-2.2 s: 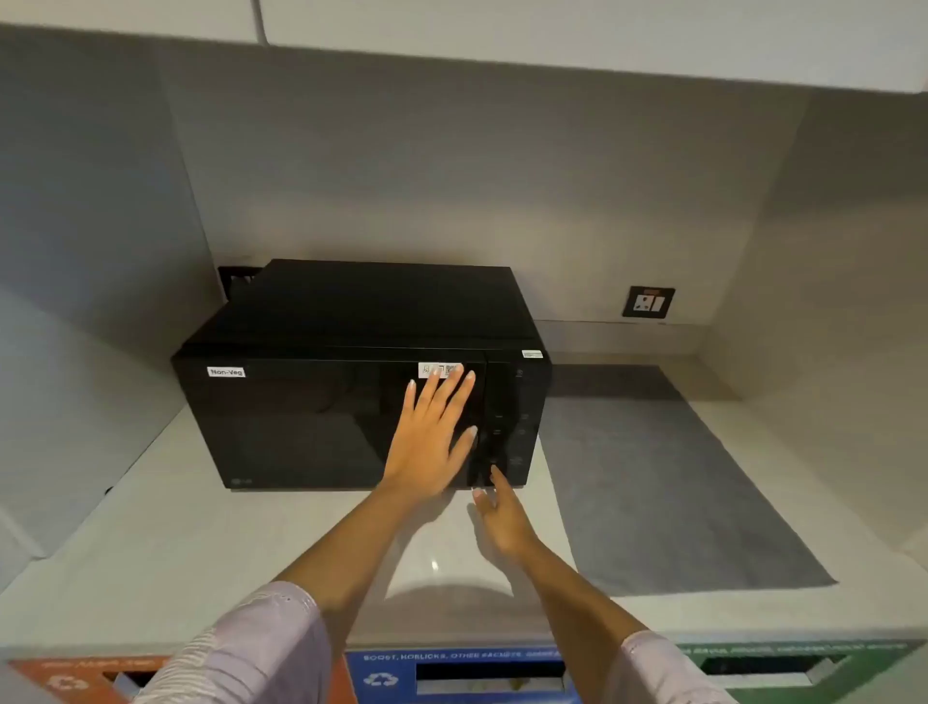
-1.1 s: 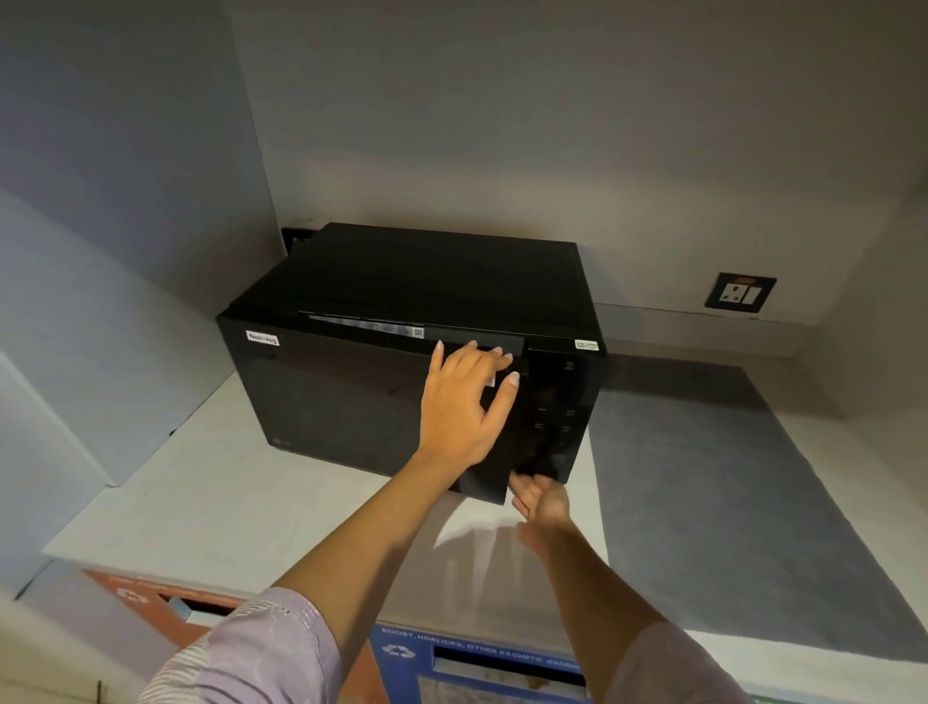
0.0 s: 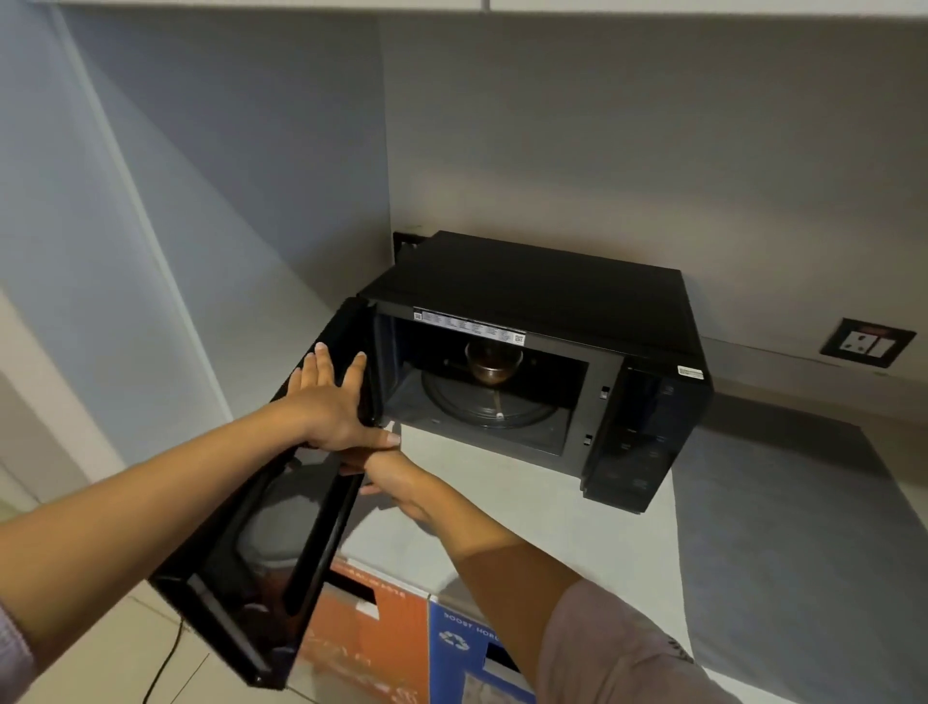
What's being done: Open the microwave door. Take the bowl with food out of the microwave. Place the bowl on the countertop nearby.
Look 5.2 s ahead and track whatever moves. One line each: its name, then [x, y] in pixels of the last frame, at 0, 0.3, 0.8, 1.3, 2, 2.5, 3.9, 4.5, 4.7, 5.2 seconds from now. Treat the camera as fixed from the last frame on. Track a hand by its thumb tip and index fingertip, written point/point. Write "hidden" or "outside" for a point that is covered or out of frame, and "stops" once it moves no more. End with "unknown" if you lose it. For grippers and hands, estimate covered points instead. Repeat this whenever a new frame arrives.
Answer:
black microwave door: [278, 501] [239, 481] [234, 473] [255, 452] stops
glass bowl of orange food: [493, 361] [493, 361] [493, 361] [493, 361] [493, 361] [492, 364] [487, 446] [582, 530] [632, 553] [767, 573]
left hand: [399, 437]/[359, 347] [372, 406]/[333, 338] [374, 413]/[341, 350] [443, 438]/[418, 408] [460, 360]/[453, 359] [483, 356]/[480, 350] [469, 448]/[472, 434] [551, 531]/[554, 510] [599, 554]/[600, 525] [736, 563]/[734, 546]
right hand: [338, 439]/[339, 433] [289, 472]/[289, 449] [296, 462]/[302, 438] [464, 454]/[461, 421] [510, 381]/[513, 373] [511, 361]/[513, 355] [511, 457]/[511, 448] [612, 541]/[612, 536] [664, 565]/[665, 561] [807, 603]/[805, 590]

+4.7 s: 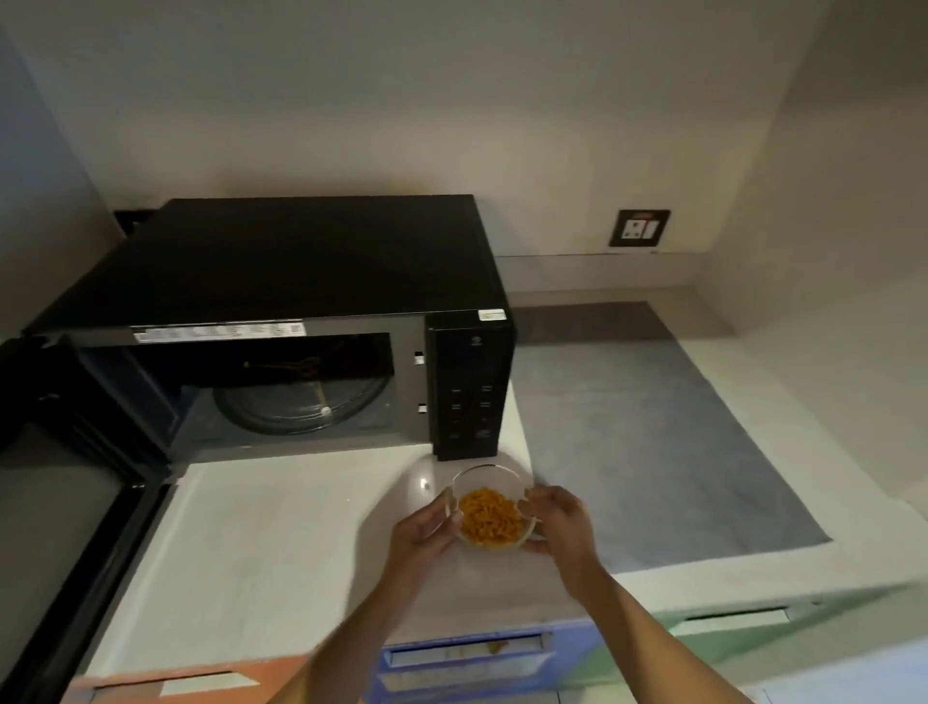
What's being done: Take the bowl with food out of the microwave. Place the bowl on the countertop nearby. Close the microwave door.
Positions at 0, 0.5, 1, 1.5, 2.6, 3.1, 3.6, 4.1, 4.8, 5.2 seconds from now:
black microwave door: [52, 520] [52, 520] [52, 520] [52, 520] [52, 520] [52, 520] outside [6, 684] [228, 487] [233, 442]
glass bowl of orange food: [490, 509] [605, 475] [649, 410] [643, 396] [627, 407] stops
left hand: [460, 525]/[456, 492] [578, 477]/[575, 459] [619, 404]/[630, 398] [625, 395]/[632, 387] [526, 328]/[523, 300] [229, 335]/[222, 301] [29, 451]/outside outside [211, 373]/[170, 319] [240, 338]/[226, 290]
right hand: [521, 506]/[522, 499] [637, 485]/[633, 476] [674, 417]/[669, 412] [660, 409]/[661, 401] [563, 294]/[551, 281] [233, 315]/[205, 298] [15, 439]/outside [25, 420]/outside [198, 384]/[187, 344] [268, 371]/[267, 303]

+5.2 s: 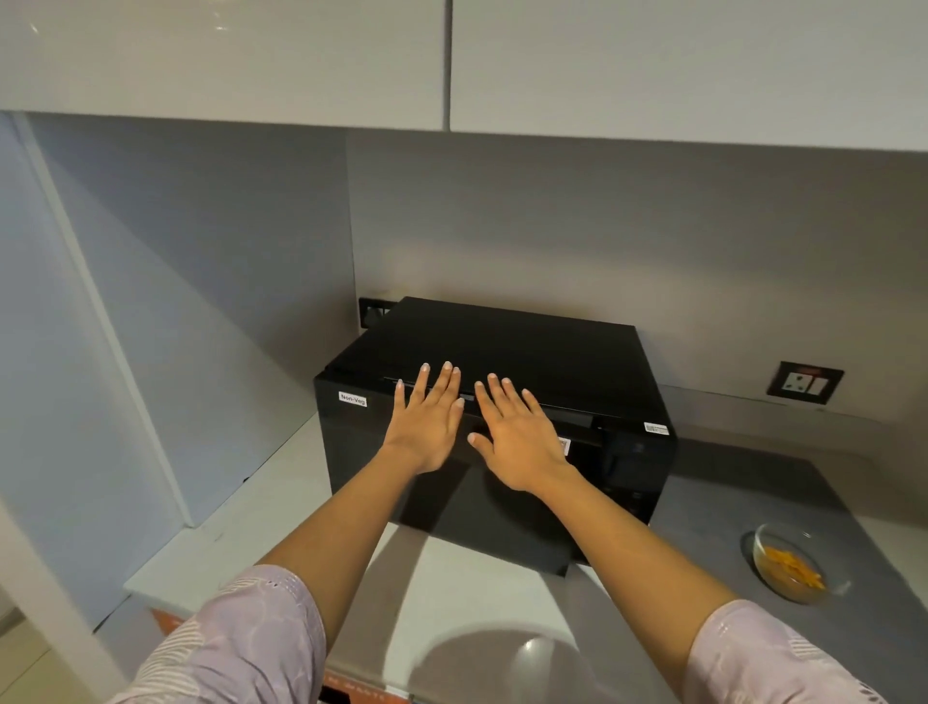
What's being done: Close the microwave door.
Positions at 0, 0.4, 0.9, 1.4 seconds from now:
left hand: [458, 401]/[455, 367] [473, 414]/[467, 371] stops

